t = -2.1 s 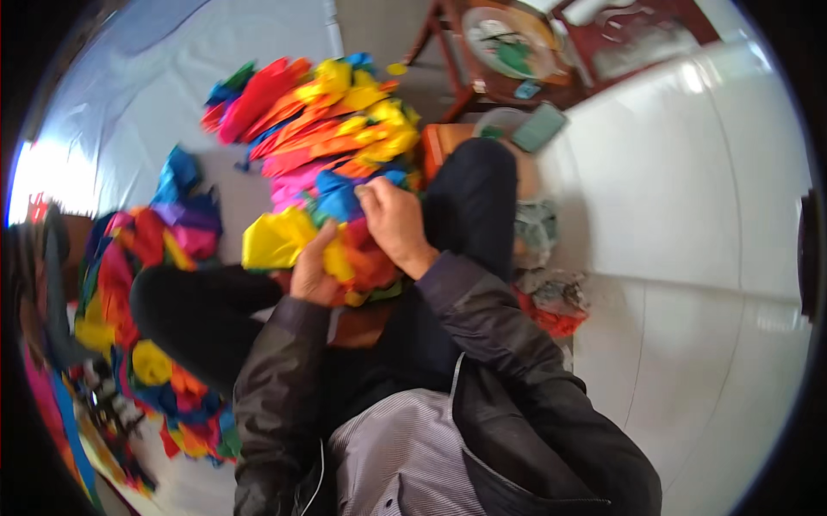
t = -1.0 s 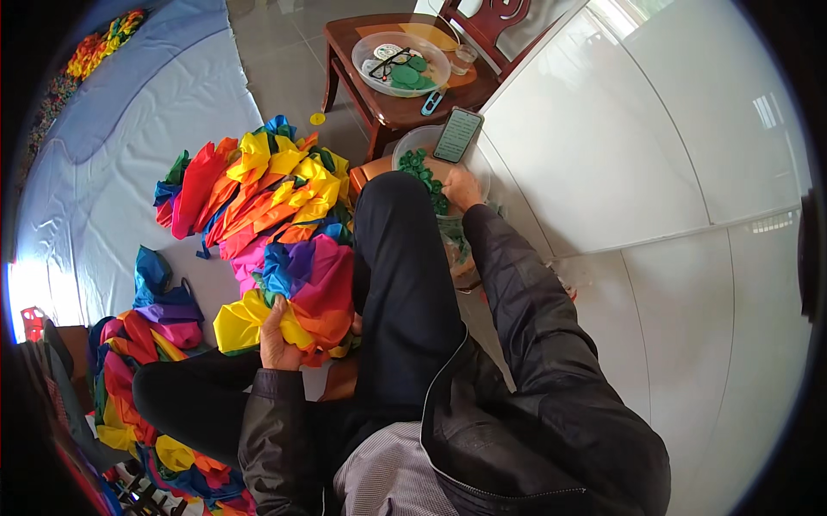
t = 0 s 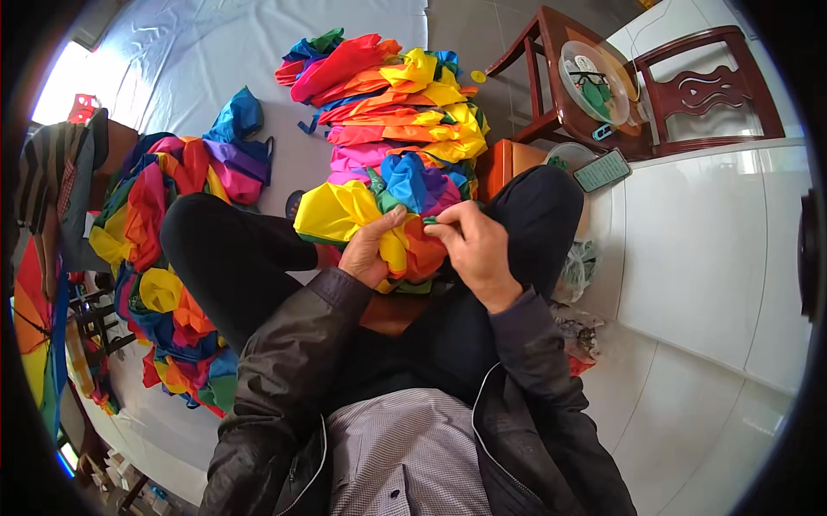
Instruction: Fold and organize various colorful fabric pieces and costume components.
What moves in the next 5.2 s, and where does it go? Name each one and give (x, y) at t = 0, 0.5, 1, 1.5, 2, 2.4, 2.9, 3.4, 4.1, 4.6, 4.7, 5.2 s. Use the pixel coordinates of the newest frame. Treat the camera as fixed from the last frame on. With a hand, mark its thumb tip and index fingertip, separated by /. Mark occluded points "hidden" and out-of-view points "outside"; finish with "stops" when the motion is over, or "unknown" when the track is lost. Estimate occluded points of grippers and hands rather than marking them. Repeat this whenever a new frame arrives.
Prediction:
left hand: (395, 210)/(402, 204) (400, 211)/(406, 211) (406, 212)/(412, 211) (404, 221)/(415, 225) (401, 222)/(409, 220) (395, 233)/(400, 221) (394, 231)/(394, 215) (389, 229)/(389, 217) (393, 230)/(388, 211) (390, 228)/(392, 219) (392, 229)/(394, 220) (385, 230)/(379, 211)
right hand: (434, 223)/(450, 214) (419, 229)/(439, 221) (424, 226)/(439, 221) (417, 227)/(431, 190) (414, 227)/(430, 215) (413, 229)/(433, 228) (407, 223)/(421, 231) (402, 224)/(414, 231) (405, 225)/(416, 230) (410, 221)/(430, 218) (410, 221)/(428, 220) (402, 219)/(414, 224)

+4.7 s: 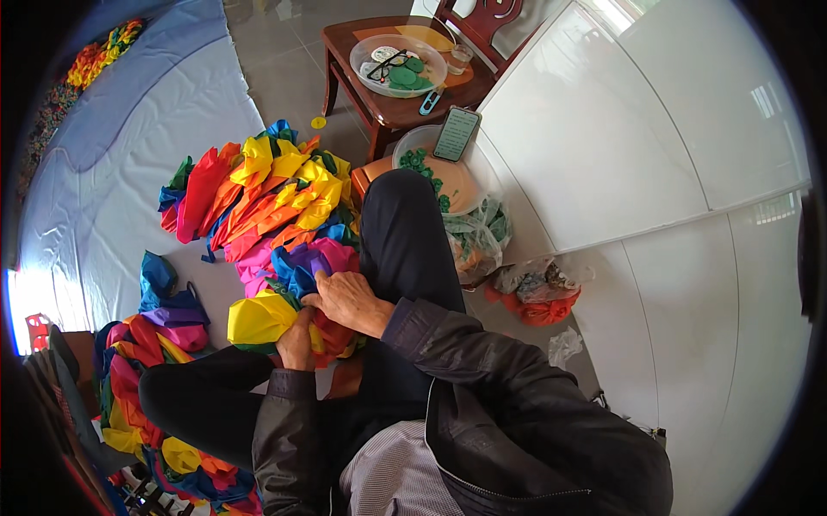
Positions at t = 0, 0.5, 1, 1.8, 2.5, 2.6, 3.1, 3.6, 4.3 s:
rainbow folding umbrella: (295, 299) (291, 302) (295, 301) (314, 313) (309, 287) (311, 291) (311, 293) (315, 293) (316, 288)
left hand: (306, 308)/(305, 298) (303, 310)/(292, 297) (304, 311)/(298, 299) (309, 318)/(311, 304) (291, 304)/(286, 284) (297, 306)/(294, 288) (305, 314)/(302, 293) (305, 314)/(304, 293) (319, 316)/(316, 296)
right hand: (311, 295)/(325, 284) (301, 299)/(313, 295) (310, 265)/(317, 257) (298, 300)/(310, 297) (294, 288)/(304, 286) (312, 292)/(312, 288) (318, 300)/(318, 300) (322, 255)/(315, 252) (407, 80)/(409, 74)

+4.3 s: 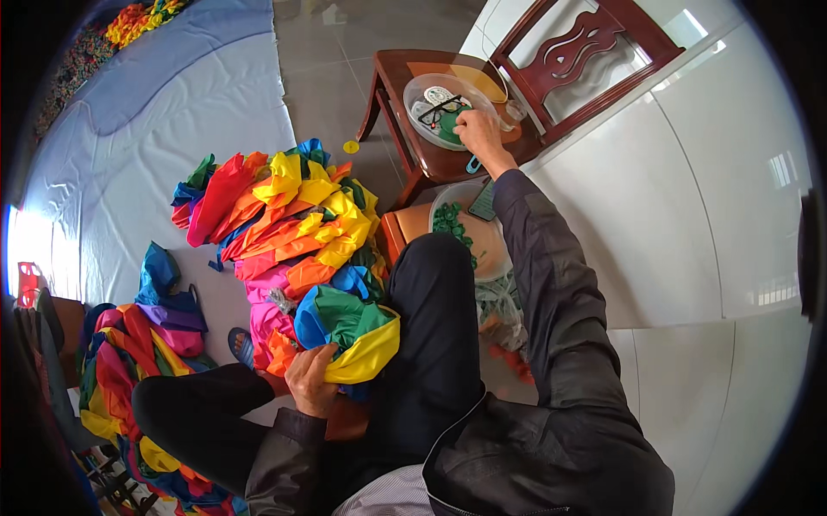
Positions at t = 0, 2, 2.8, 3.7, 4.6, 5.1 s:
rainbow folding umbrella: (333, 335) (333, 335) (309, 360) (316, 358) stops
green fabric disc: (451, 125) (368, 207) (322, 346) (327, 357) hidden hidden
left hand: (332, 363)/(333, 345) (341, 370)/(344, 345) (333, 378)/(332, 361) (332, 378)/(324, 367) (337, 378)/(326, 346) (338, 378)/(330, 360)
right hand: (454, 127)/(457, 121) (383, 211)/(384, 211) (332, 343)/(331, 340) (340, 354)/(334, 349) (345, 360)/(337, 359) (346, 359)/(340, 356)

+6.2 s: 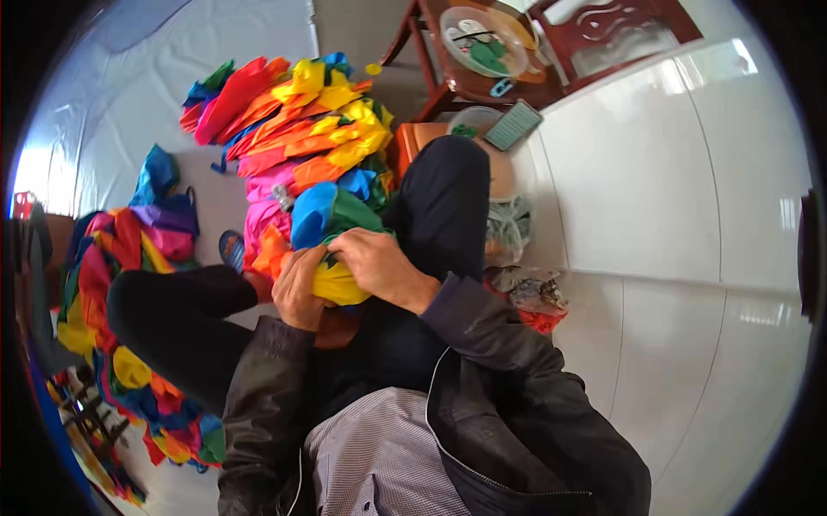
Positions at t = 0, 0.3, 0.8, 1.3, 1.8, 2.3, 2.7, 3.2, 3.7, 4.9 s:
rainbow folding umbrella: (320, 243) (326, 237) (319, 269) (344, 304) (352, 310) (351, 310) (328, 290) (317, 287) (313, 290) (327, 317)
left hand: (326, 279)/(321, 247) (326, 272)/(323, 244) (306, 276)/(300, 252) (342, 352)/(340, 323) (363, 392)/(379, 368) (391, 394)/(414, 370) (330, 346)/(331, 329) (307, 347)/(303, 341) (309, 347)/(307, 330) (319, 383)/(312, 364)
right hand: (339, 255)/(333, 247) (341, 247)/(333, 242) (347, 268)/(336, 262) (313, 210)/(307, 216) (293, 226)/(317, 224) (283, 223)/(304, 221) (309, 180)/(308, 182) (315, 182)/(311, 191) (333, 180)/(322, 196) (367, 178)/(352, 198)

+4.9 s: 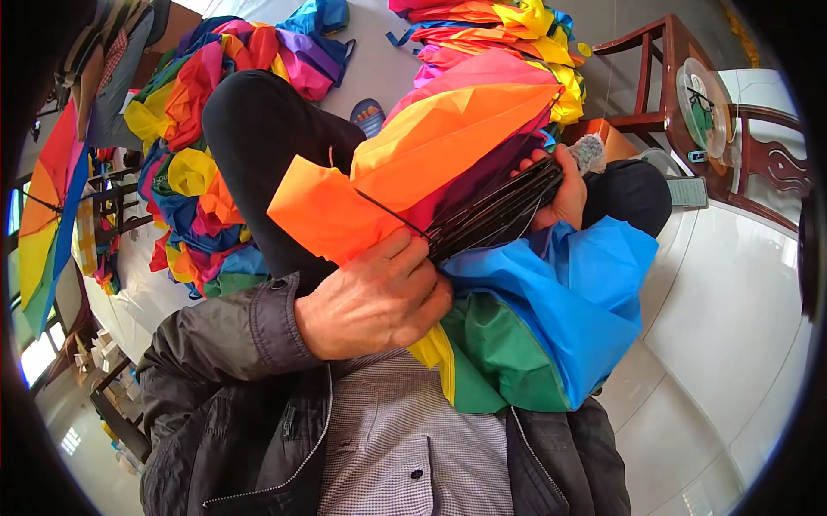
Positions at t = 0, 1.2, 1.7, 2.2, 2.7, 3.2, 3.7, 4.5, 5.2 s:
rainbow folding umbrella: (459, 245) (467, 267) (457, 271) (455, 271) (458, 272) (458, 273) (463, 263) (449, 236) (449, 233)
left hand: (419, 308)/(427, 285) (400, 310)/(420, 289) (401, 310)/(430, 293) (404, 309)/(435, 293) (405, 311)/(439, 294) (408, 309)/(425, 293) (417, 299)/(438, 286) (412, 269)/(434, 255) (409, 279)/(453, 264)
right hand: (563, 144)/(538, 150) (546, 153)/(533, 158) (541, 156)/(531, 160) (535, 157)/(527, 161) (528, 158)/(520, 160) (518, 160)/(511, 162) (514, 159)/(505, 164) (480, 150)/(482, 163) (466, 138)/(470, 155)

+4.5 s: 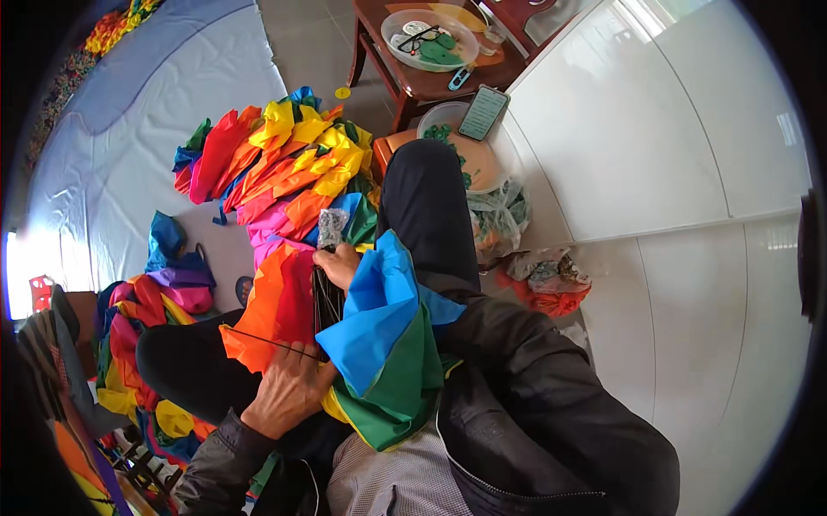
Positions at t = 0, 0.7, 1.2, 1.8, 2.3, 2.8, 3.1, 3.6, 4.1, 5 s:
rainbow folding umbrella: (342, 333) (341, 331) (339, 332) (340, 330) (335, 331) (277, 282) (267, 259) (275, 267) stops
left hand: (324, 379)/(330, 358) (335, 384)/(349, 352) (345, 396)/(360, 363) (353, 393)/(366, 362) (343, 391)/(351, 363) (304, 342)/(305, 303) (267, 285)/(260, 273) (277, 282)/(270, 268) (272, 277)/(267, 262) (277, 276)/(272, 273)
right hand: (316, 256)/(332, 259) (300, 258)/(319, 263) (298, 277)/(303, 263) (302, 284)/(295, 269) (287, 273)/(302, 268) (343, 175)/(335, 176) (263, 323)/(255, 312) (296, 279)/(294, 271) (286, 280)/(283, 270) (307, 292)/(300, 276)

